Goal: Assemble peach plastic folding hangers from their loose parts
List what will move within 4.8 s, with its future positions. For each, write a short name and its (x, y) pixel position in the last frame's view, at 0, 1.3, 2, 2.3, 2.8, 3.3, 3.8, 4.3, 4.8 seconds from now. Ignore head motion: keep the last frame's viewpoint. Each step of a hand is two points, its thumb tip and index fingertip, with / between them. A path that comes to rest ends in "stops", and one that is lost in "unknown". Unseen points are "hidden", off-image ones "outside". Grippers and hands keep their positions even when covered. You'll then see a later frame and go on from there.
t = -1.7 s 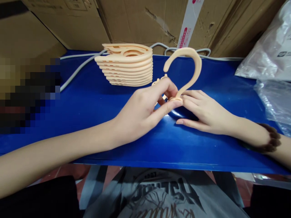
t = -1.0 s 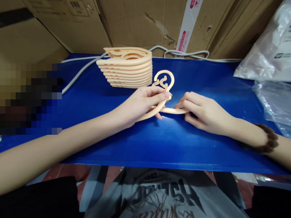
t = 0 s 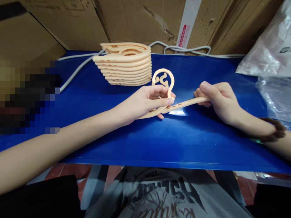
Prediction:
peach plastic hanger hook: (171, 76) (177, 78) (186, 80) (186, 80) (187, 83) stops
peach curved hanger arm: (150, 114) (154, 115) (157, 116) (155, 116) (161, 118) (160, 118) hidden hidden hidden
peach hanger arm with pivot hole: (189, 102) (191, 96) (189, 102) (189, 101) (189, 103) (188, 105) (186, 112) (186, 113) (184, 117)
left hand: (179, 102)/(175, 101) (181, 104)/(177, 108) (183, 107)/(177, 112) (182, 104)/(177, 112) (184, 109)/(174, 116) (183, 109)/(174, 115) (181, 111)/(174, 116) stops
right hand: (199, 81)/(211, 105) (198, 73)/(209, 99) (191, 81)/(202, 106) (192, 81)/(203, 106) (190, 85)/(199, 108) (185, 92)/(192, 110) (183, 101)/(186, 113) (184, 102)/(186, 112) (182, 106)/(178, 111)

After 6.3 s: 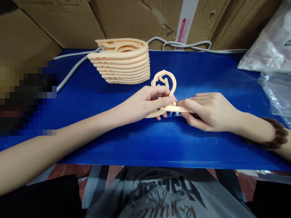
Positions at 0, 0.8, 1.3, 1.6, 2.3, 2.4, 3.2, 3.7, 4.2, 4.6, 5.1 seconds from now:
peach plastic hanger hook: (173, 78) (173, 79) (173, 78) (175, 77) (176, 78) (176, 78) (184, 79) (185, 79) (190, 80) stops
peach curved hanger arm: (155, 114) (155, 114) (156, 114) (156, 114) (158, 114) (158, 114) hidden hidden (121, 110) stops
left hand: (179, 102)/(172, 107) (178, 101)/(174, 106) (180, 104)/(174, 107) (177, 103)/(175, 107) (177, 103)/(174, 108) (177, 102)/(174, 108) (177, 104)/(175, 111) (179, 106)/(174, 113) (178, 106)/(171, 115) stops
right hand: (182, 115)/(179, 112) (180, 110)/(185, 110) (181, 110)/(186, 110) (181, 111)/(185, 110) (180, 110)/(184, 110) (181, 110)/(185, 109) (181, 111)/(182, 109) (182, 111)/(179, 108) stops

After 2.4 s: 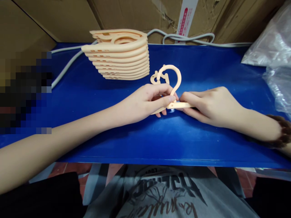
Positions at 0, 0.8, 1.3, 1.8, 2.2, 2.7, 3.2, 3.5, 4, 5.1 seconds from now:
peach plastic hanger hook: (178, 72) (186, 74) (188, 74) (192, 74) (193, 74) (193, 74) (193, 74) (195, 78) stops
peach curved hanger arm: (158, 111) hidden hidden (119, 107) (119, 106) (119, 107) (119, 106) stops
peach hanger arm with pivot hole: (184, 105) (186, 106) (186, 107) (186, 108) (187, 108) (187, 108) (187, 108) (187, 110) stops
left hand: (178, 99)/(175, 105) (179, 101)/(176, 108) (180, 102)/(175, 110) (179, 103)/(172, 112) (179, 103)/(173, 112) (180, 104)/(172, 113) (179, 103)/(172, 112) (179, 107)/(168, 116) (178, 107)/(170, 116) (179, 108)/(171, 116)
right hand: (182, 107)/(186, 106) (182, 108)/(183, 106) (183, 108)/(180, 105) (182, 108)/(179, 104) (183, 108)/(180, 104) (182, 108)/(180, 104) (183, 108)/(180, 104) (183, 108)/(177, 103) (184, 107)/(179, 104) (185, 108)/(181, 105)

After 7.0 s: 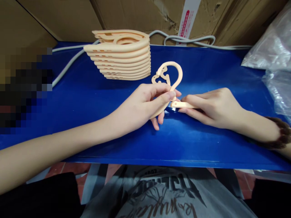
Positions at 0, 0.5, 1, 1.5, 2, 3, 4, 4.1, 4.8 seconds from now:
peach plastic hanger hook: (179, 68) (181, 75) (180, 79) (181, 80) (181, 83) (182, 80) (174, 75) (175, 76) (177, 71)
peach curved hanger arm: (159, 112) (157, 113) (153, 113) (151, 114) (149, 116) (153, 115) (152, 112) stops
left hand: (180, 93)/(181, 101) (178, 97)/(184, 104) (176, 98)/(182, 105) (176, 100)/(182, 107) (179, 103)/(179, 110) (178, 106)/(173, 114) (177, 98)/(173, 108) (177, 99)/(174, 109) (175, 99)/(177, 108)
right hand: (182, 110)/(185, 109) (182, 110)/(182, 106) (179, 109)/(185, 105) (181, 107)/(190, 105) (183, 104)/(192, 105) (180, 111)/(186, 107) (180, 107)/(187, 106) stops

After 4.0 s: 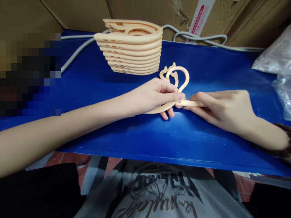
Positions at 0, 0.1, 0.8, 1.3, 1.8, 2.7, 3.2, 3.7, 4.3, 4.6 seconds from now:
peach plastic hanger hook: (186, 73) (188, 73) (190, 69) (192, 69) (192, 75) (192, 76) (194, 77) stops
peach hanger arm with pivot hole: (191, 104) (191, 105) (192, 104) (193, 104) (193, 104) (193, 105) (194, 106) stops
left hand: (186, 97)/(182, 107) (187, 97)/(183, 108) (183, 98)/(186, 106) (183, 98)/(191, 105) (185, 98)/(185, 110) (185, 101)/(182, 112) (186, 101)/(181, 113) (187, 102)/(180, 112) stops
right hand: (188, 107)/(194, 105) (188, 106)/(195, 105) (189, 106)/(195, 106) (188, 107)/(194, 107) (188, 108)/(196, 109) (187, 110)/(190, 107) (187, 110)/(187, 105) stops

